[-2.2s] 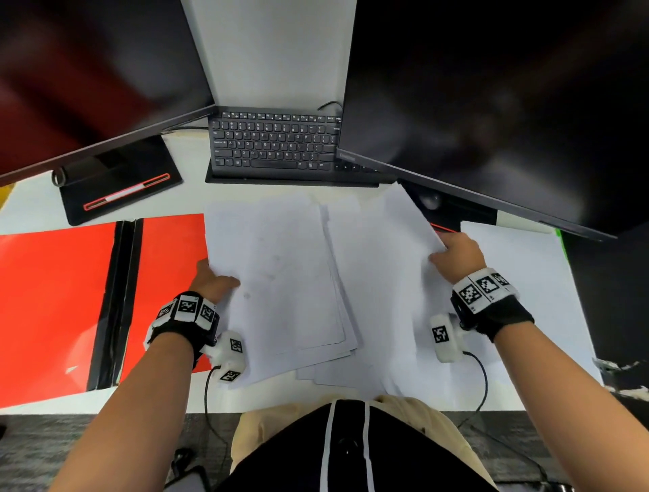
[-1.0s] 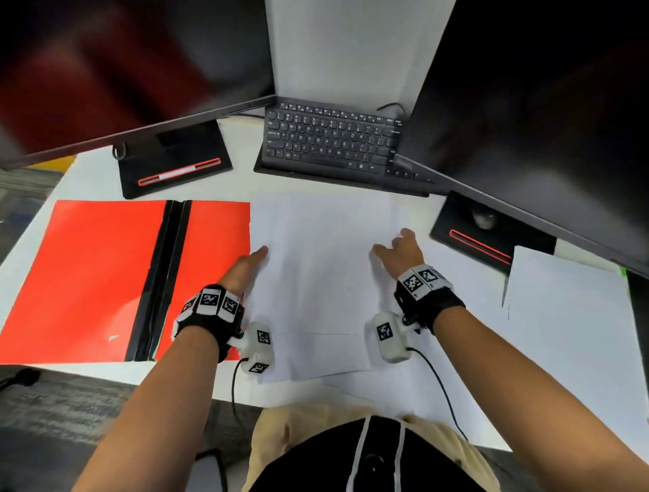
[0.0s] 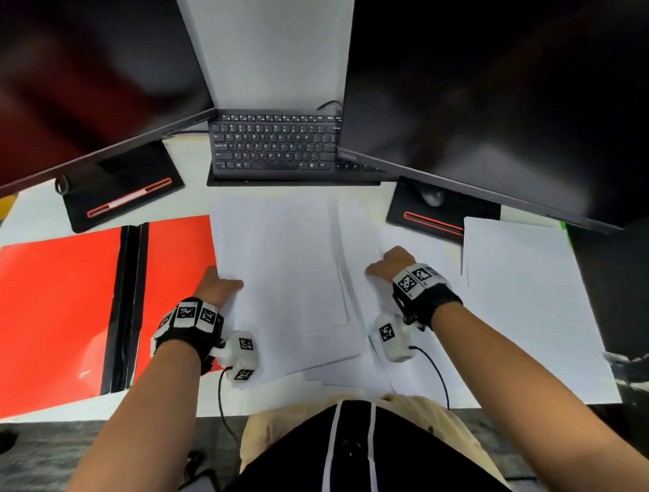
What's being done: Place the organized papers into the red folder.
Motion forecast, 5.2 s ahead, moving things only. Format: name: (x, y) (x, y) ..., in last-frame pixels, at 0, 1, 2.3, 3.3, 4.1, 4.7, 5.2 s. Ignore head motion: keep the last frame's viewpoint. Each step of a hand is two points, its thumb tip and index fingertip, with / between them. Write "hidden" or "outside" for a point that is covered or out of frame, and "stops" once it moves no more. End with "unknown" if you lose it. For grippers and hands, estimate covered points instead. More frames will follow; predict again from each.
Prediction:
main stack of white paper: (286, 284) (271, 282) (265, 298) (277, 279) (261, 281) stops
loose white paper sheets: (385, 299) (400, 307) (299, 260) hidden hidden hidden hidden
fanned bunch of white sheets: hidden hidden (401, 320) (401, 320) (388, 312) (383, 312) (400, 225)
left hand: (244, 281)/(230, 273) (224, 289)/(214, 266) (210, 254)/(219, 265) (234, 287)/(219, 268) (218, 288)/(199, 269) (217, 289)/(199, 273) (220, 292)/(204, 274)
right hand: (369, 273)/(383, 266) (447, 294)/(468, 276) (353, 256)/(354, 250) (411, 286)/(459, 264) (398, 293)/(452, 259) (414, 288)/(432, 266) (472, 178)/(459, 166)

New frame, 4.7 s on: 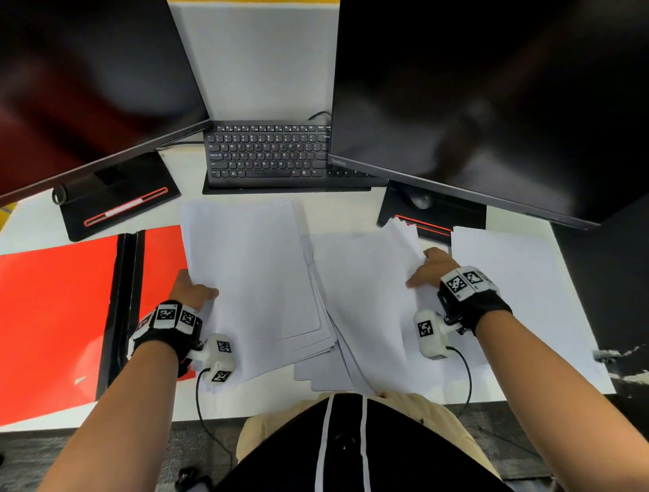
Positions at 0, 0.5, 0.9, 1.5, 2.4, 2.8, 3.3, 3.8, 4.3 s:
main stack of white paper: (256, 284) (256, 283) (235, 298) (258, 287) (246, 186) (244, 189) (235, 174) (230, 170) (219, 171)
fanned bunch of white sheets: (373, 302) (381, 210) (279, 236) hidden hidden hidden hidden hidden hidden
left hand: (213, 293)/(195, 278) (216, 296)/(200, 279) (191, 249)/(210, 268) (217, 263)/(209, 270) (195, 220)/(177, 180) (198, 207)/(160, 168) (202, 198)/(163, 162) (196, 197)/(178, 165) (192, 187)/(181, 166)
right hand: (406, 287)/(422, 265) (454, 177)/(442, 167) (362, 208)/(358, 205) (298, 274)/(330, 247) (306, 213)/(308, 187) (297, 211)/(310, 183) (289, 170)/(321, 144) (289, 167)/(303, 125) (267, 123)/(297, 49)

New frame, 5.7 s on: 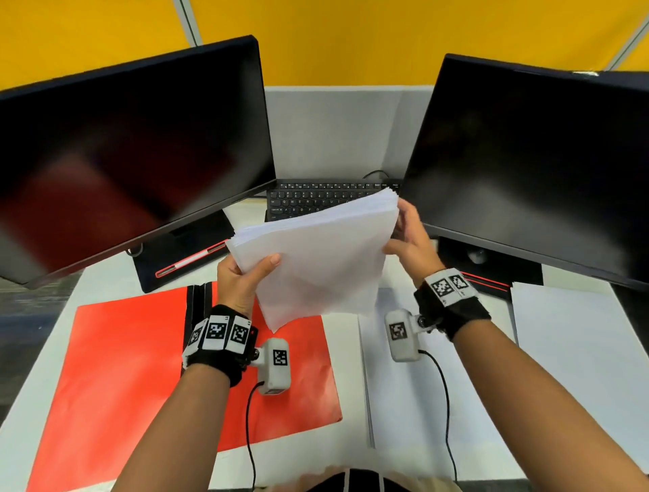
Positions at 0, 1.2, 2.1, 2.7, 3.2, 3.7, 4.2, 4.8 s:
main stack of white paper: (319, 259) (317, 257) (335, 350) (340, 351) (354, 354) (381, 351) stops
thin pile of white sheets: (426, 370) (426, 370) (426, 370) (441, 370) (462, 372) (576, 360) (596, 382) hidden
thick pile of white sheets: (583, 365) (583, 365) (583, 365) (583, 365) (583, 365) (583, 365) (583, 365) (565, 377)
left hand: (285, 260)/(272, 242) (286, 269)/(266, 252) (299, 331)/(287, 308) (298, 334)/(286, 313) (316, 338)/(303, 316) (343, 332)/(332, 310) (343, 336)/(329, 312) (342, 336)/(326, 314)
right hand: (384, 250)/(383, 204) (360, 274)/(365, 248) (400, 341)/(404, 329) (450, 364)/(458, 360) (463, 357)/(485, 347) (607, 353)/(618, 346) (578, 378)/outside (579, 381)/(618, 371)

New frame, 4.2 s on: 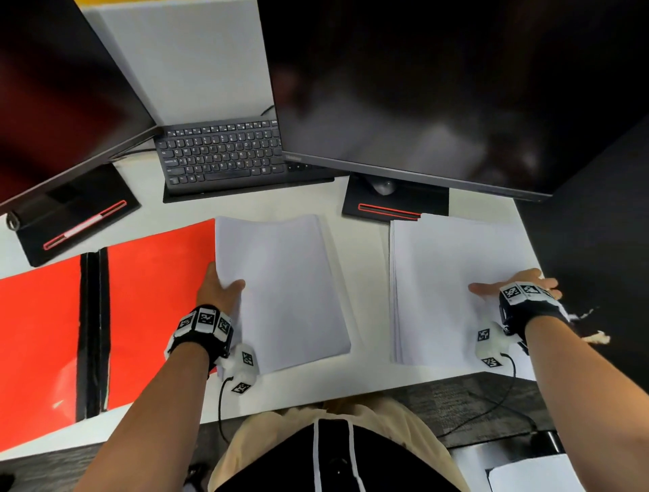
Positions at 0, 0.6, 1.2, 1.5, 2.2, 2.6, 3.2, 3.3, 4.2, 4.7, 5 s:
main stack of white paper: (282, 291) (282, 293) (275, 298) (266, 303) (277, 296) (276, 283) (265, 201) (263, 204) (192, 207) (211, 206) (231, 197)
thick pile of white sheets: (461, 294) (438, 289) (358, 188) (299, 272) hidden hidden hidden hidden hidden hidden hidden
left hand: (240, 282)/(228, 261) (241, 283)/(227, 264) (233, 264)/(227, 276) (205, 260)/(235, 271) (239, 269)/(233, 272) (243, 284)/(234, 262) (215, 231)/(197, 209) (212, 231)/(195, 210) (139, 209)/(109, 179) (162, 233)/(151, 206) (180, 235)/(169, 221)
right hand: (467, 291)/(533, 283) (466, 293)/(503, 279) (424, 171)/(427, 154) (343, 247)/(350, 237) (304, 264)/(340, 236) (310, 260)/(337, 235) (315, 212)/(319, 181) (315, 215)/(316, 184) (241, 195)/(250, 164) (243, 231)/(270, 193) (247, 252)/(270, 225)

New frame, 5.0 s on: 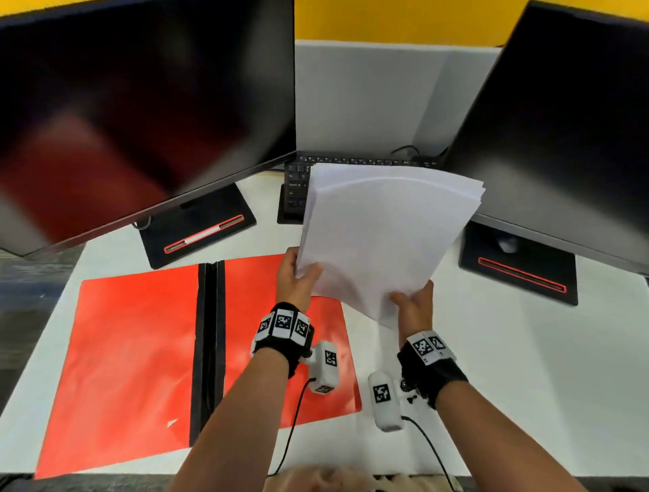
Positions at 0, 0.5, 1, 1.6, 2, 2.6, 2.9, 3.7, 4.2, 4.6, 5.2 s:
main stack of white paper: (380, 238) (359, 250) (329, 250) (376, 249) (345, 270) (351, 270) (354, 265) (355, 235) (339, 245) (334, 270) (332, 272)
left hand: (323, 269)/(314, 252) (308, 278)/(296, 254) (309, 280)/(297, 256) (316, 266)/(304, 238) (313, 269)/(311, 251) (303, 254)/(296, 230) (310, 244)/(286, 224) (333, 212)/(324, 195) (270, 254)/(262, 235) (271, 274)/(255, 248) (256, 231)/(248, 233)
right hand: (388, 297)/(406, 271) (384, 290)/(399, 261) (334, 242)/(330, 164) (303, 276)/(266, 213) (381, 267)/(367, 201) (426, 260)/(426, 209) (407, 263)/(414, 219) (406, 245)/(449, 226) (407, 256)/(412, 246) (394, 278)/(407, 246) (407, 226)/(409, 231)

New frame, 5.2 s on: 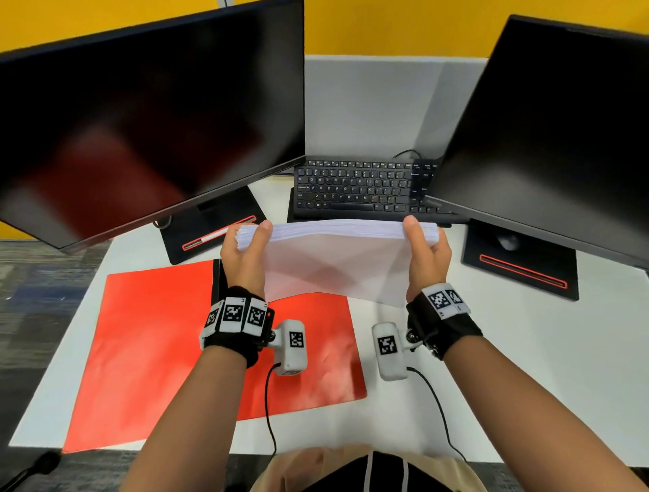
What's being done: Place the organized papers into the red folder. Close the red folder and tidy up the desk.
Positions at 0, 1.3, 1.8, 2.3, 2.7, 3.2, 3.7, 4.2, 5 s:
main stack of white paper: (338, 260) (334, 250) (332, 258) (322, 266) (328, 266) (350, 222) (334, 244) (289, 318) (287, 323)
left hand: (269, 221)/(261, 224) (278, 258)/(265, 239) (278, 267)/(263, 246) (278, 271)/(264, 250) (276, 274)/(254, 266) (294, 237)/(286, 215) (294, 268)/(274, 250) (256, 316)/(233, 319) (237, 329)/(225, 331)
right hand: (406, 217)/(408, 223) (395, 252)/(401, 232) (390, 260)/(397, 240) (334, 264)/(327, 218) (325, 236)/(323, 226) (392, 234)/(393, 217) (379, 273)/(383, 253) (331, 307)/(343, 302) (337, 317)/(339, 321)

